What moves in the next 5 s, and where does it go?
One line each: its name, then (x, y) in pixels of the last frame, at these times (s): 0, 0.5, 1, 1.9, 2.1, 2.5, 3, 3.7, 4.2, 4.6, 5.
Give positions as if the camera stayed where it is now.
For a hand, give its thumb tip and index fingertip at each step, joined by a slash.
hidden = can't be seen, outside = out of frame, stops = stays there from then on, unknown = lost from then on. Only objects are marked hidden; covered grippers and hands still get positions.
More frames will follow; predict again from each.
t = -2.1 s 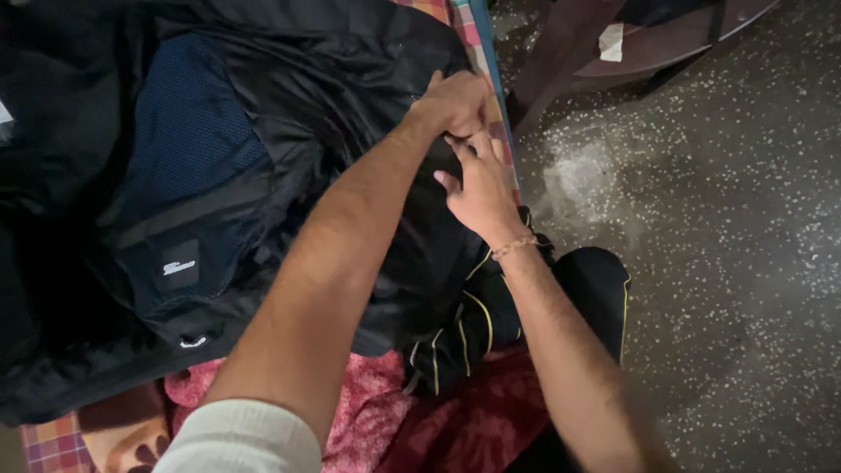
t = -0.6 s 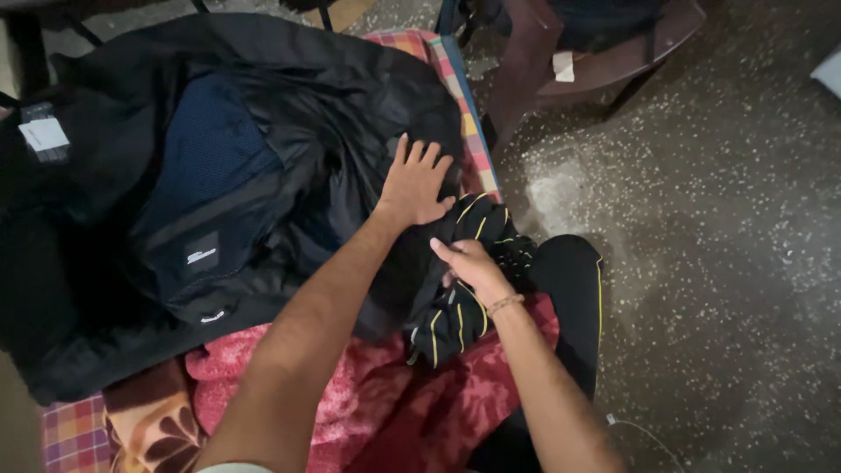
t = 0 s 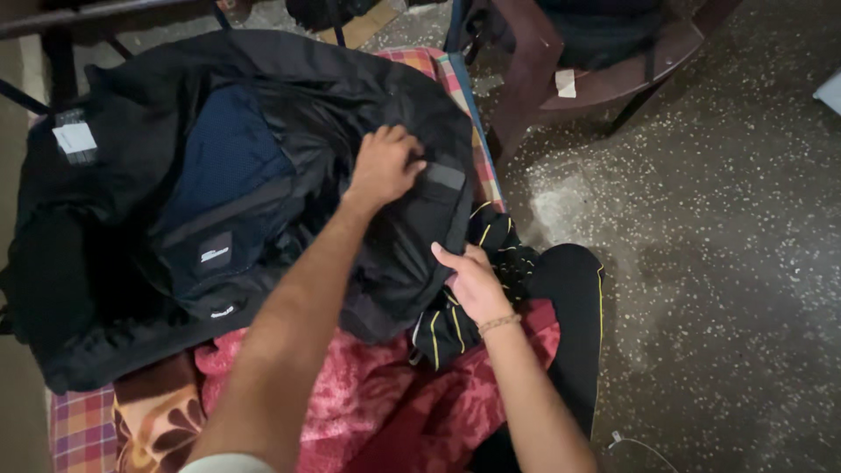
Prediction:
left hand: (425, 169)/(418, 157) (382, 159)/(368, 152) (444, 161)/(439, 152) (454, 179)/(436, 164) (411, 184)/(408, 160) (366, 186)/(380, 169) (360, 171)/(356, 160) (410, 144)/(391, 123) (420, 142)/(413, 136) stops
right hand: (440, 242)/(439, 236) (428, 234)/(441, 231) (469, 170)/(454, 167) (477, 149)/(479, 166) (480, 152)/(484, 167) (401, 180)/(402, 164) (395, 187)/(392, 166) (426, 193)/(428, 178) (408, 192)/(408, 178) (415, 193)/(416, 181) (414, 167)/(413, 161)

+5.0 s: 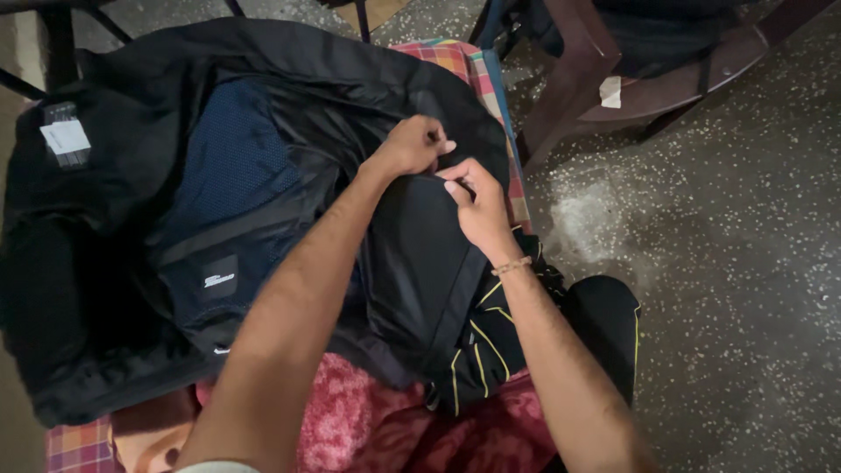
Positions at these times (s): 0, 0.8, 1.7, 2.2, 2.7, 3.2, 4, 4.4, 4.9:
black jacket with blue mesh lining: (231, 210) (238, 208) (230, 208) (238, 206) (234, 208) (235, 211) (223, 227) (227, 219) (223, 201)
black cloth with yellow stripes: (489, 344) (489, 344) (489, 344) (489, 344) (489, 344) (489, 344) (489, 344) (542, 283) (669, 248)
left hand: (452, 146)/(442, 148) (432, 167)/(423, 160) (447, 147)/(437, 148) (446, 195)/(436, 182) (443, 222)/(451, 194) (458, 216)/(457, 201) (315, 294)/(295, 251) (371, 315)/(373, 280) (473, 134)/(451, 77)
right hand: (446, 182)/(446, 177) (477, 180)/(476, 175) (454, 198)/(454, 186) (456, 204)/(470, 198) (474, 196)/(493, 188) (489, 200)/(490, 202) (477, 331)/(474, 305) (562, 282)/(567, 274) outside

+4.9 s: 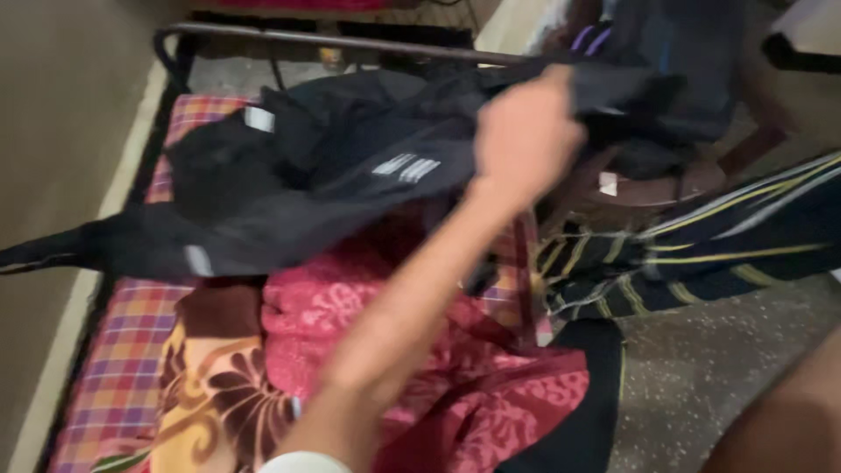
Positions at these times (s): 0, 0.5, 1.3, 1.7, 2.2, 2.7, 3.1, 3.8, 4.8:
black jacket with blue mesh lining: (381, 145) (405, 183) (408, 222) (398, 226) (393, 227) (388, 222) stops
black cloth with yellow stripes: (670, 256) (516, 258) (513, 271) (515, 259) (500, 234) (493, 236) (477, 205) (470, 229) (485, 244)
left hand: (560, 139)/(555, 102) (408, 242)/(386, 232) (413, 215)/(408, 171) (402, 224)/(385, 174) (382, 209)/(383, 163) (356, 163)/(335, 131) (343, 152)/(336, 143) (337, 152)/(337, 154) (307, 173)/(273, 152)
right hand: (824, 162)/(838, 136) (431, 225)/(416, 196) (410, 252)/(411, 220) (466, 186)/(478, 166) (415, 186)/(419, 171) (393, 207)/(388, 202) (394, 166)/(382, 141) (375, 185)/(368, 159) (402, 255)/(382, 240)

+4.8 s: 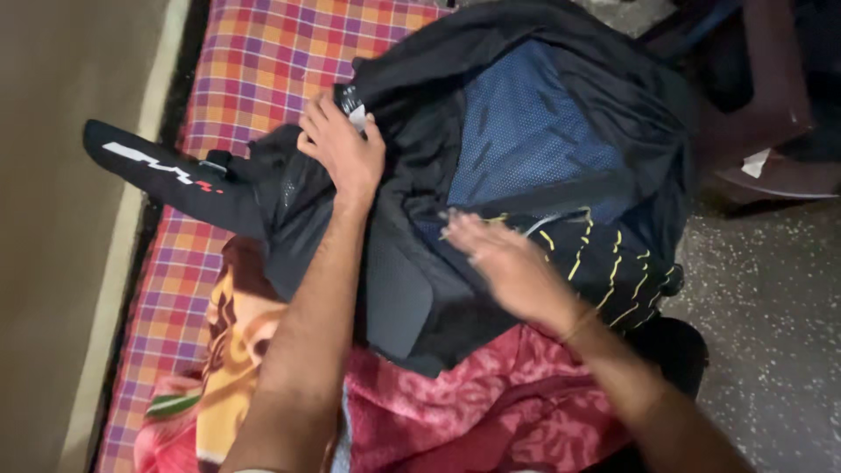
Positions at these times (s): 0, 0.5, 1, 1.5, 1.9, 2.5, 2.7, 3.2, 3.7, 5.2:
black jacket with blue mesh lining: (467, 191) (474, 215) (472, 209) (487, 198) (493, 210) (478, 207) (482, 183) (533, 127) (523, 163) (509, 143)
black cloth with yellow stripes: (598, 263) (611, 312) (613, 317) (644, 342) (644, 342) (644, 342) (644, 342) (686, 241) (604, 388) (598, 339)
left hand: (371, 116)/(331, 84) (393, 252)/(390, 235) (382, 256)/(386, 249) (420, 219)/(411, 219) (417, 211)/(417, 216) (290, 242)/(295, 232) (359, 202)/(355, 172) (383, 130)/(364, 92) (314, 195)/(339, 183) (320, 150)/(341, 162)
right hand: (482, 252)/(458, 226) (456, 267)/(437, 235) (458, 291)/(432, 258) (442, 278)/(429, 227) (433, 320)/(430, 220) (457, 287)/(463, 246) (491, 218)/(497, 184) (808, 81)/(833, 40) (363, 319)/(352, 261) (408, 229)/(396, 192)

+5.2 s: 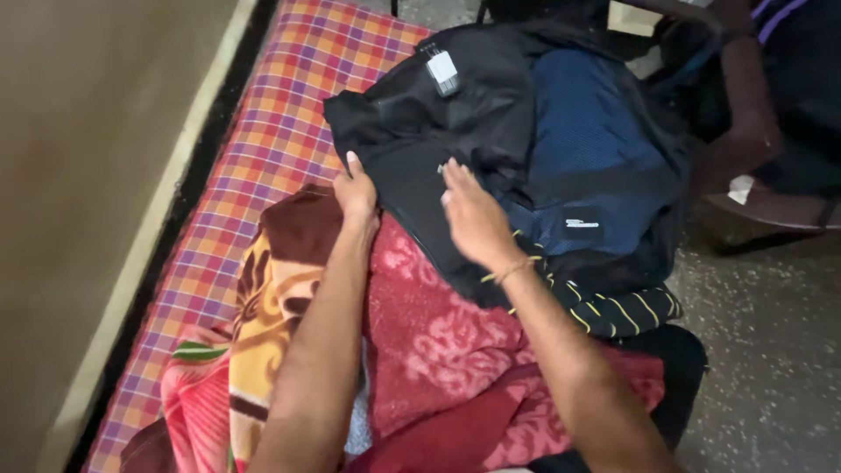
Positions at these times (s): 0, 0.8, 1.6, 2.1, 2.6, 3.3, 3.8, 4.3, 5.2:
black jacket with blue mesh lining: (519, 164) (541, 186) (518, 168) (520, 165) (520, 172) (521, 175) (518, 170) (515, 174) (521, 169)
black cloth with yellow stripes: (598, 302) (628, 282) stops
left hand: (353, 155)/(368, 169) (366, 169)/(381, 181) (395, 165)/(395, 160) (384, 162)/(397, 166) (388, 158)/(399, 162) (407, 175)/(407, 172) (401, 170)/(398, 163) (401, 162)/(396, 158) (407, 171)/(413, 172)
right hand: (434, 213)/(426, 182) (481, 216)/(479, 198) (419, 180)/(418, 162) (416, 178)/(407, 148) (410, 162)/(406, 153) (418, 171)/(412, 165) (426, 180)/(416, 166) (424, 169)/(414, 163) (418, 167)/(412, 165)

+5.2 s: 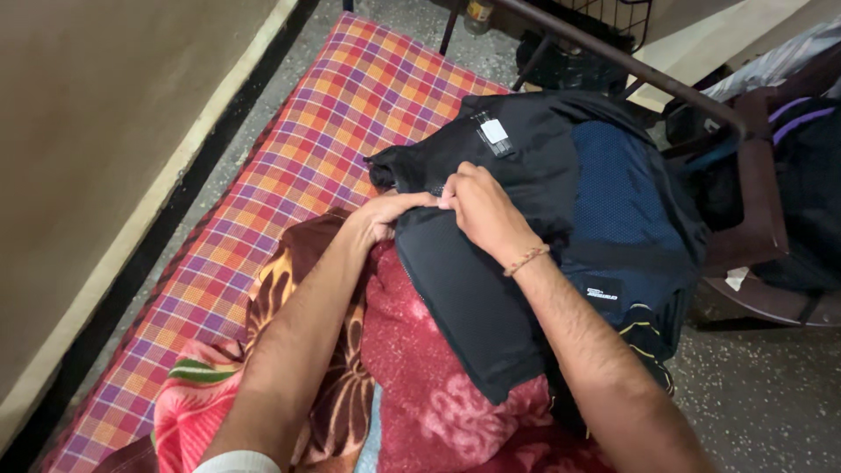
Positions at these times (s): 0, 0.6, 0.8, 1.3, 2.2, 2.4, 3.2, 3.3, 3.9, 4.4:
black jacket with blue mesh lining: (552, 223) (553, 225) (556, 228) (561, 232) (552, 223) (560, 230) (568, 241) (571, 241) (571, 248) (565, 246)
left hand: (432, 199)/(436, 201) (436, 202)/(436, 197) (433, 208)/(435, 204) (419, 221)/(420, 217) (403, 214)/(411, 218) (407, 216)/(403, 217) (410, 169)/(404, 177) (403, 172)/(400, 180) (381, 176)/(384, 177) (386, 171)/(390, 172)
right hand: (453, 202)/(448, 198) (452, 219)/(453, 216) (440, 225)/(447, 219) (444, 230)/(441, 219) (536, 256)/(537, 266) (536, 324)/(521, 343) (496, 356)/(529, 334) (478, 373)/(503, 345) (474, 375)/(483, 356) (475, 377)/(483, 384)

